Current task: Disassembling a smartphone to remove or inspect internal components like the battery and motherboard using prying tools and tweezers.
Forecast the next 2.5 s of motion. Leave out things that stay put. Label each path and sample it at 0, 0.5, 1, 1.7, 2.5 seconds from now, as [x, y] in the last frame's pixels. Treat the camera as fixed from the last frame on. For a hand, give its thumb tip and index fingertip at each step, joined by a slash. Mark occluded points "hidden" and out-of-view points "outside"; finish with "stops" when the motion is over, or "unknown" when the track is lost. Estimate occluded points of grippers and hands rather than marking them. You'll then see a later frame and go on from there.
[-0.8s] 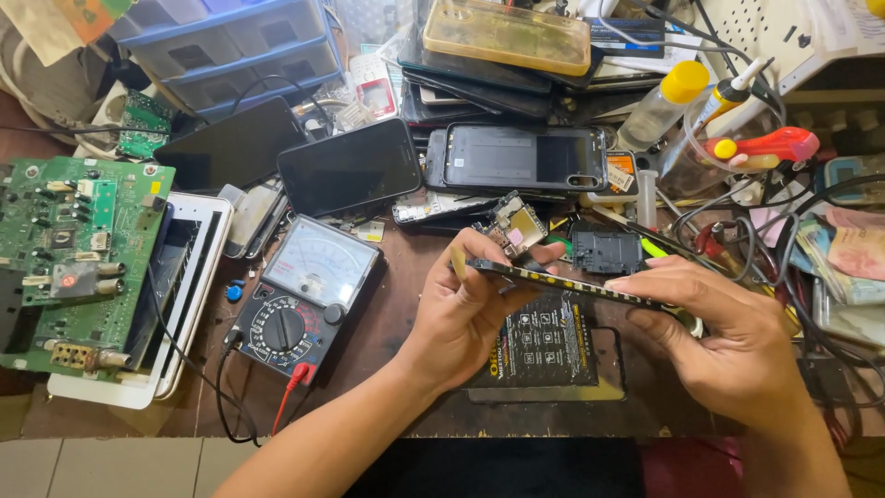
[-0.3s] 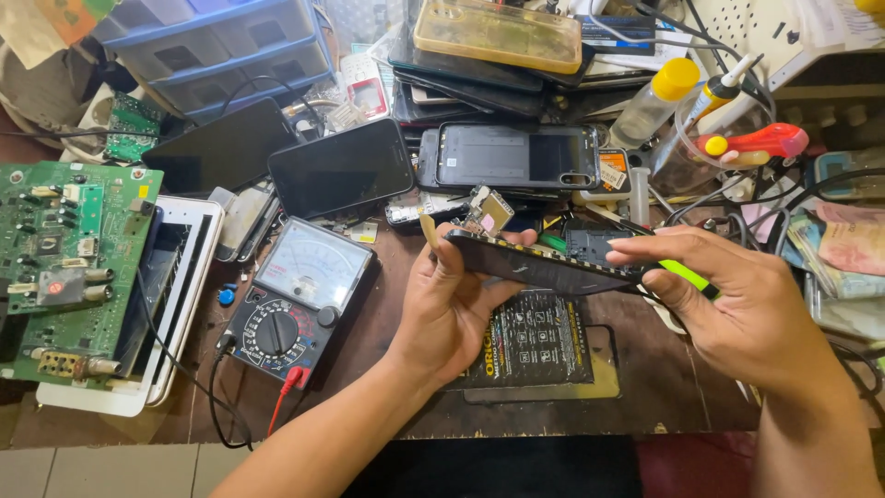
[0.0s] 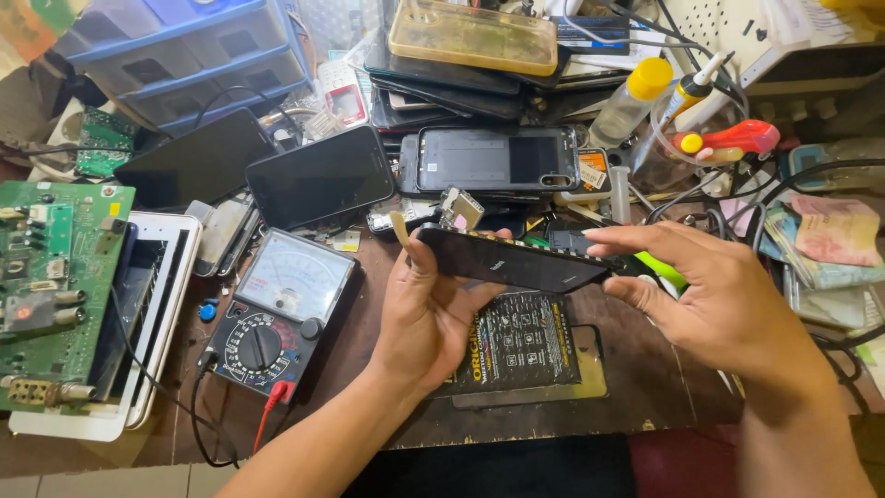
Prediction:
black partly disassembled smartphone: [512, 261] [485, 243] [432, 220] [474, 241] [493, 256]
left hand: [414, 241]/[458, 220] [388, 228]/[421, 207] [331, 226]/[376, 202] [372, 233]/[397, 205] [391, 242]/[435, 249]
right hand: [608, 289]/[596, 243] [661, 281]/[655, 265] [642, 221]/[627, 216] [560, 256]/[552, 205] [565, 267]/[547, 247]

